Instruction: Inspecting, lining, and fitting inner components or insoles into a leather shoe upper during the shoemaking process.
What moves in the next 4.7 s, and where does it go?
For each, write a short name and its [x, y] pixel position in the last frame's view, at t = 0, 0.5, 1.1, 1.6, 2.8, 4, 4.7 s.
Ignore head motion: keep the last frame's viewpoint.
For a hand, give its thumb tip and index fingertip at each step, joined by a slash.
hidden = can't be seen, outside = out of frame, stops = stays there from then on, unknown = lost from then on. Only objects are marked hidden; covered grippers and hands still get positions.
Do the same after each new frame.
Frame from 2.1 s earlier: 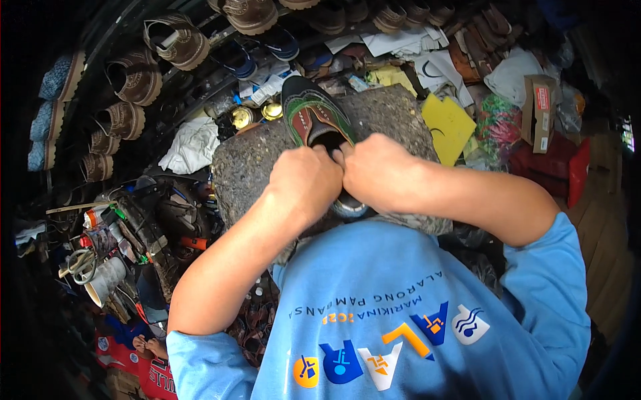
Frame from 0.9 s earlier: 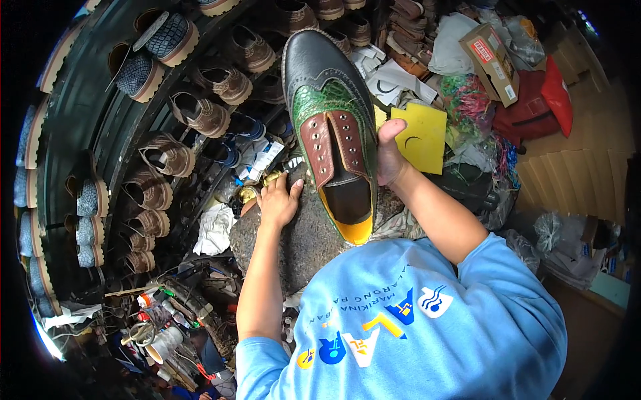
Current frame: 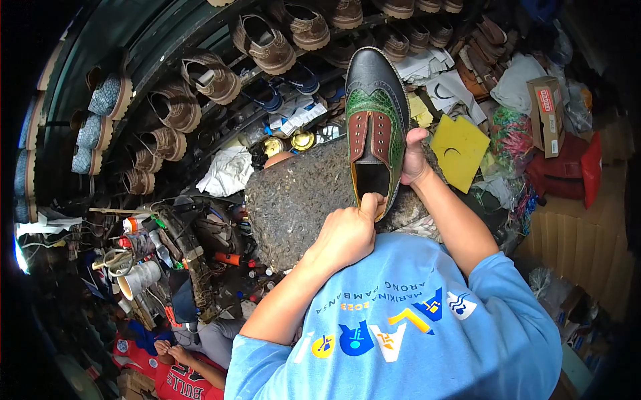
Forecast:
green, brown and black brogue shoe: [376, 135] [379, 133] [380, 124] [173, 82] [123, 66] stops
green, brown and black brogue shoe: outside outside outside outside [198, 26] [326, 185] [324, 182]
black leather heel insole: outside outside outside outside [136, 9] [394, 184] [200, 218]
left hand: [366, 227]/[373, 198] [378, 226]/[386, 204] [355, 221]/[347, 170] [207, 138]/[167, 125] [133, 33]/[146, 36] [433, 312]/[452, 228] [201, 251]/[194, 199]
right hand: [427, 129]/[361, 123] [436, 125]/[357, 125] [438, 108]/[354, 114] [308, 183]/[297, 171] [372, 194]/[368, 189] [485, 158]/[389, 145] [361, 243]/[370, 237]

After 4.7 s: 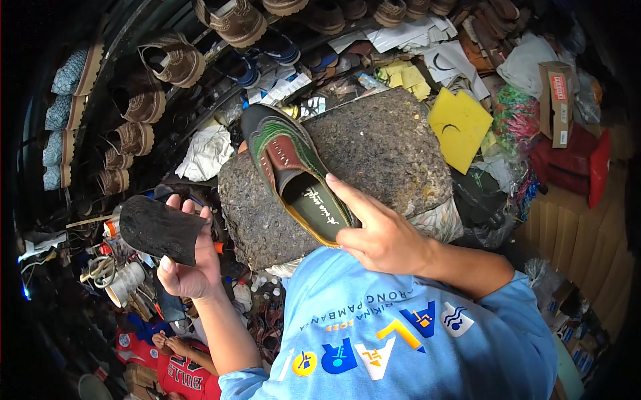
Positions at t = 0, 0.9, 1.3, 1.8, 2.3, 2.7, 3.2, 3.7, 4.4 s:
green, brown and black brogue shoe: [298, 175] [336, 180] [336, 180] [327, 179] [318, 174] [321, 174] [324, 175] [332, 179] [332, 178]
black leather heel insole: [162, 229] [308, 165] [403, 192] [382, 188] [384, 193] [384, 194] [384, 187] [373, 191] [354, 192]
left hand: [168, 264]/[158, 203] [323, 220]/[318, 185] [358, 201]/[378, 181] [332, 192]/[343, 193] [346, 213]/[341, 211] [349, 210]/[345, 208] [350, 206]/[346, 201] [348, 210]/[344, 202] [328, 233]/[341, 209]
right hand: [344, 244]/[354, 237] [443, 230]/[468, 159] [416, 225]/[425, 194] [390, 205]/[400, 188] [391, 221]/[400, 186] [389, 218]/[399, 183] [389, 210]/[398, 175] [394, 215]/[394, 205] [394, 220]/[395, 207]

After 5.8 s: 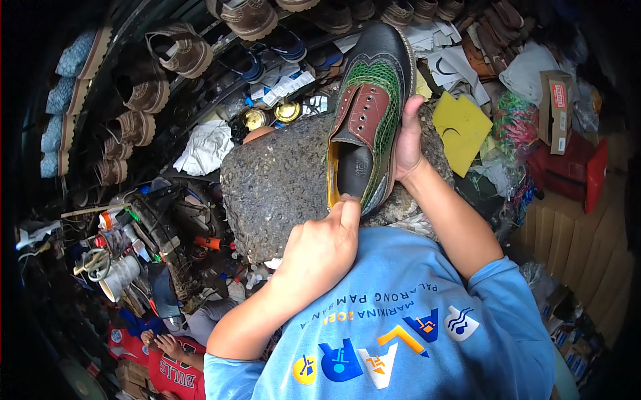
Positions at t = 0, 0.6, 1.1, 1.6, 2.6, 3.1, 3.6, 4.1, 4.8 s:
green, brown and black brogue shoe: [369, 120] [365, 111] [359, 119] [362, 116] [360, 113] [359, 111] [359, 111] [357, 119] [355, 131]
black leather heel insole: [354, 172] [350, 152] [348, 136] [355, 141] [367, 150] [364, 153] [360, 156] [356, 160] [355, 174]
left hand: [345, 232]/[342, 202] [395, 207]/[367, 145] [345, 196]/[343, 164] [360, 127]/[362, 116] [372, 226]/[355, 183] [407, 175]/[353, 135] [396, 179]/[357, 132] [380, 218]/[374, 167] [333, 228]/[355, 183]
right hand: [425, 94]/[355, 88] [410, 81]/[344, 88] [399, 75]/[338, 87] [388, 77]/[339, 88] [397, 71]/[323, 100] [399, 80]/[337, 95] [400, 81]/[337, 92] [408, 88]/[334, 98] [409, 97]/[331, 107]

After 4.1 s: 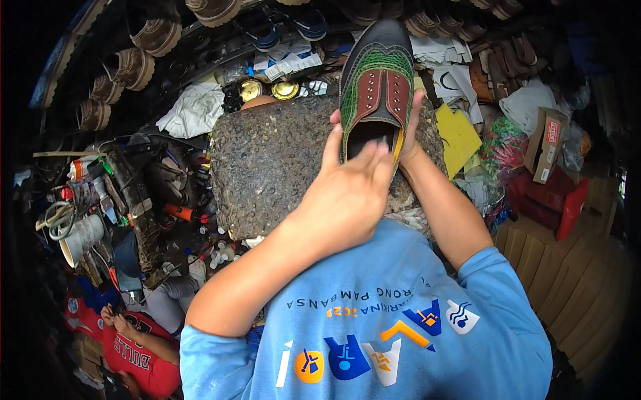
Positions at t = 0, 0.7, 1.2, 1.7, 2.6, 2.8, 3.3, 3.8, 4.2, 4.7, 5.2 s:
green, brown and black brogue shoe: [377, 102] [372, 113] [371, 108] [358, 101] [346, 105] [347, 104] [386, 110] [389, 121] [386, 112] [358, 98] [370, 85]
black leather heel insole: [367, 142] [364, 155] [354, 150] hidden hidden hidden hidden hidden hidden hidden hidden
left hand: [382, 203]/[388, 151] [332, 206]/[363, 164] [341, 216]/[357, 150] [367, 134]/[372, 113] [357, 134]/[361, 104] [356, 140]/[365, 109] [372, 153]/[388, 110] [387, 153]/[391, 113] [400, 106]/[399, 71] [330, 166]/[347, 132] [418, 161]/[367, 109]
right hand: [430, 87]/[352, 79] [430, 94]/[348, 87] [419, 89]/[363, 75] [397, 88]/[340, 80] [363, 99]/[318, 98] [352, 105]/[324, 91] [467, 88]/[399, 36] [477, 151]/[428, 10] [493, 107]/[418, 46] [407, 88]/[340, 78] [417, 74]/[352, 66]

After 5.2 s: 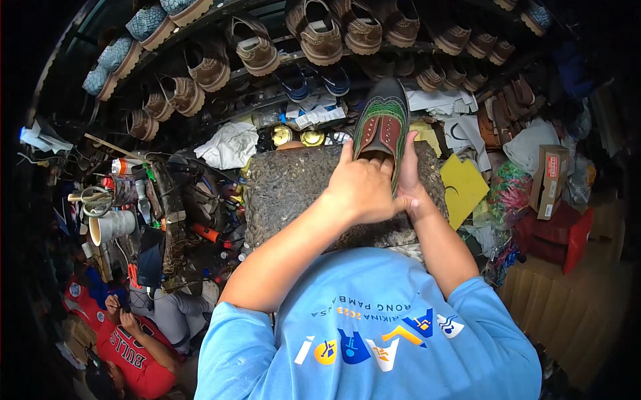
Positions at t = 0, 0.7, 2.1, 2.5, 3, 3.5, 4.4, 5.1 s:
green, brown and black brogue shoe: [382, 138] [378, 146] [384, 139] [382, 148] [367, 152] [370, 152] [334, 81] outside
black leather heel insole: hidden [369, 182] hidden [377, 188] [366, 201] [360, 194] [310, 137] hidden
left hand: [418, 201]/[379, 159] [384, 236]/[361, 198] [403, 208]/[386, 169] [382, 233]/[388, 196] [352, 246]/[369, 210] [348, 249]/[354, 205] [332, 210]/[289, 188] outside
right hand: [422, 128]/[369, 122] [415, 133]/[364, 128] [417, 129]/[363, 132] [419, 132]/[362, 132] [408, 126]/[350, 132] [410, 131]/[365, 125] [425, 74]/[360, 63] outside

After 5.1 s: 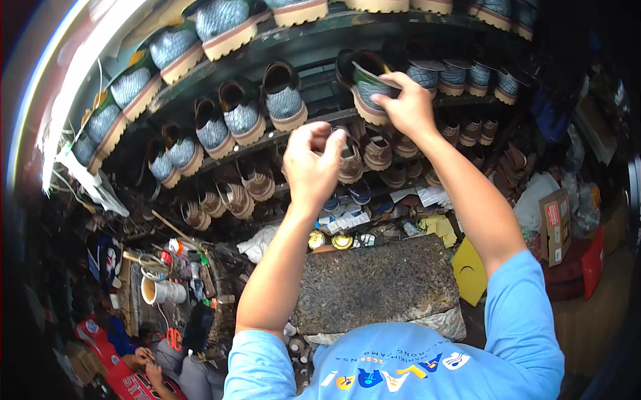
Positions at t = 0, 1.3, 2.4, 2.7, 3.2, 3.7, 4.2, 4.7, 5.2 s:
green, brown and black brogue shoe: [371, 90] [380, 266] [380, 266] [380, 266] [380, 266] hidden hidden hidden hidden
black leather heel insole: [376, 77] [411, 280] [411, 298] [410, 296] [406, 300] [402, 288] [401, 286] [405, 287] [408, 285]
left hand: [341, 136]/[325, 127] [460, 364]/[474, 309] [399, 285]/[349, 216] [399, 285]/[353, 215] [399, 290]/[355, 219] [389, 280]/[350, 222] [384, 275]/[346, 225] [387, 278]/[351, 228] [391, 277]/[358, 229]
right hand: [373, 98]/[382, 78] [480, 253]/[409, 248] [408, 277]/[398, 250] [407, 274]/[396, 248] [408, 275]/[394, 255] [418, 267]/[406, 246] [415, 271]/[403, 247] [418, 271]/[405, 247] [419, 266]/[406, 249]

